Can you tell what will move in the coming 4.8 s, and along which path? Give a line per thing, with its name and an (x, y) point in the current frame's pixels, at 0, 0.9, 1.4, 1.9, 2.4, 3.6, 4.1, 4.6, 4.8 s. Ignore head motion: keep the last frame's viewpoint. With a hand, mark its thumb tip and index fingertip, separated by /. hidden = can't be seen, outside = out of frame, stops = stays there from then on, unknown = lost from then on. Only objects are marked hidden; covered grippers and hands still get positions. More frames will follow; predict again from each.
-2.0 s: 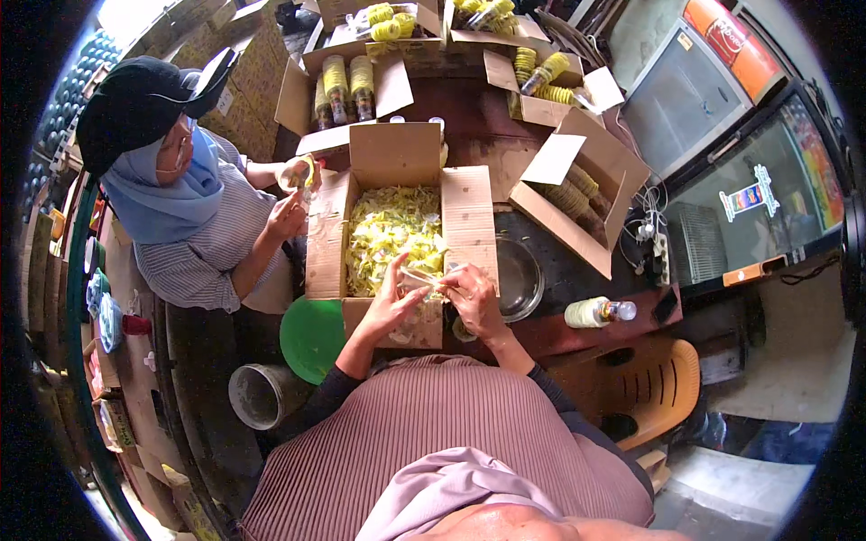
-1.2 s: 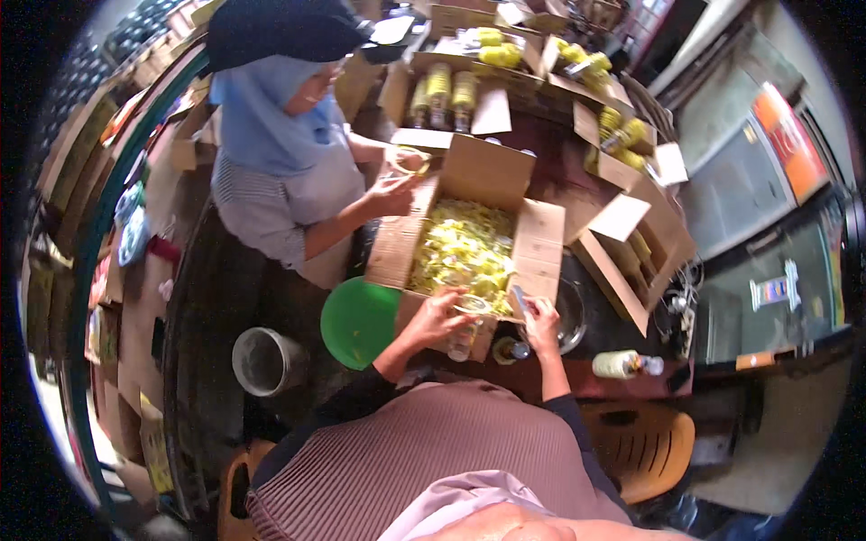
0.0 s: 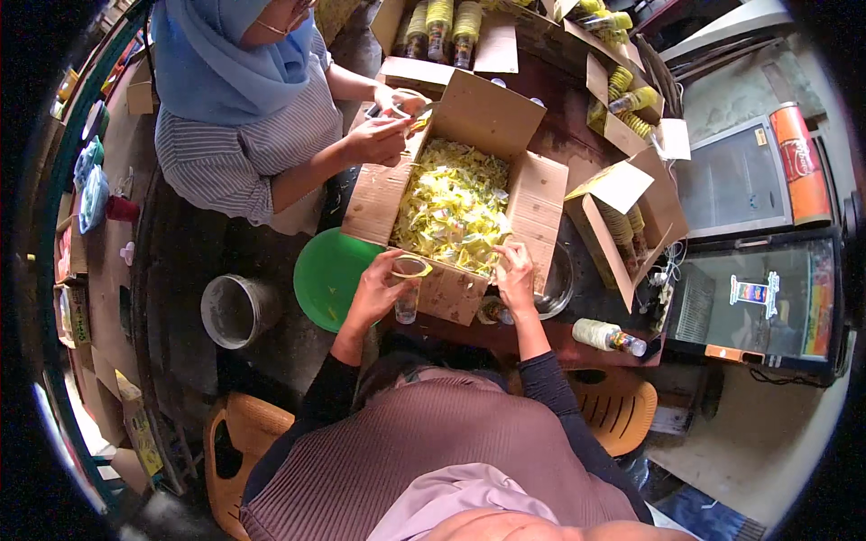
clear plastic cup with yellow rim: (410, 269) (414, 299) (424, 313) (418, 313) (423, 297) (447, 287) (451, 298) (422, 286) (417, 265)
left hand: (414, 279)/(403, 267) (423, 310)/(403, 304) (431, 323)/(416, 316) (427, 325)/(411, 319) (427, 305)/(414, 304) (458, 295)/(440, 277) (463, 313)/(449, 292) (431, 300)/(416, 278) (430, 280)/(410, 244)
right hand: (503, 260)/(500, 245) (474, 264)/(473, 247) (524, 264)/(534, 244) (536, 276)/(537, 264) (535, 267)/(532, 266) (536, 278)/(535, 274) (538, 289)/(539, 284) (551, 296)/(557, 277) (561, 286)/(570, 277)

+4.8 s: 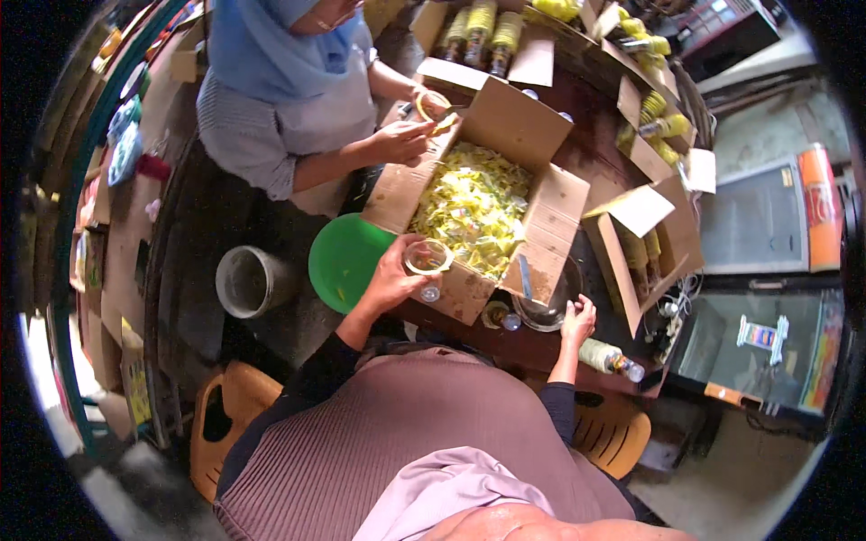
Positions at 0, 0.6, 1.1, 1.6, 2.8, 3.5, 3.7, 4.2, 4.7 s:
clear plastic cup with yellow rim: (428, 258) (447, 252) (445, 255) (442, 260) (466, 264) (472, 270) (469, 258) (489, 259) (489, 248)
small knife: (525, 276) (524, 271) (536, 256) (502, 278) (504, 293) (501, 304) (500, 292) (518, 268) (520, 270)
left hand: (438, 274)/(424, 237) (451, 270)/(444, 216) (449, 272)/(444, 220) (447, 276)/(438, 231) (478, 278)/(461, 235) (490, 278)/(468, 248) (487, 268)/(464, 241) (500, 273)/(486, 234) (502, 261)/(488, 225)
right hand: (569, 301)/(579, 293) (523, 279)/(535, 277) (534, 257)/(541, 256) (506, 279)/(507, 275) (503, 293)/(507, 284) (499, 301)/(504, 293) (498, 288)/(503, 280) (519, 267)/(522, 264) (523, 279)/(525, 273)

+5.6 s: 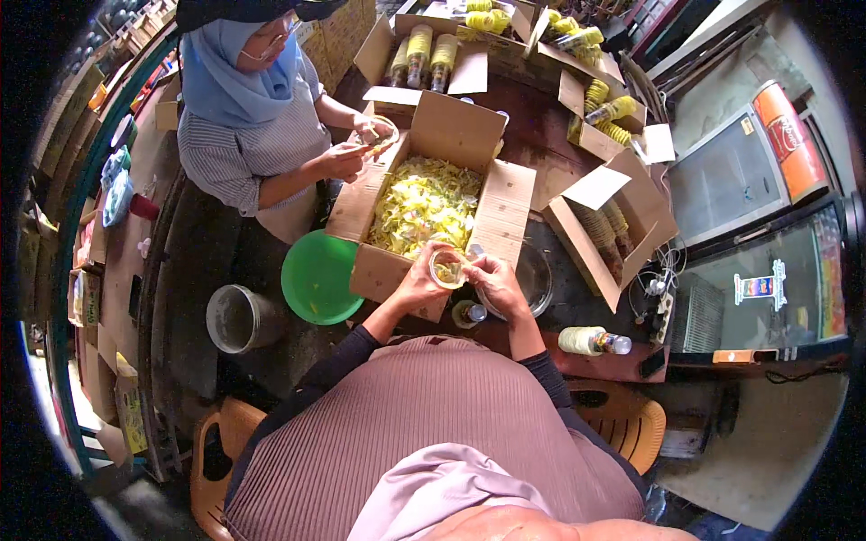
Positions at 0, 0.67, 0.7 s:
left hand: (459, 281)/(450, 244) (455, 293)/(454, 265) (454, 294)/(456, 271)
right hand: (466, 263)/(465, 265) (466, 274)/(467, 291) (466, 274)/(465, 291)

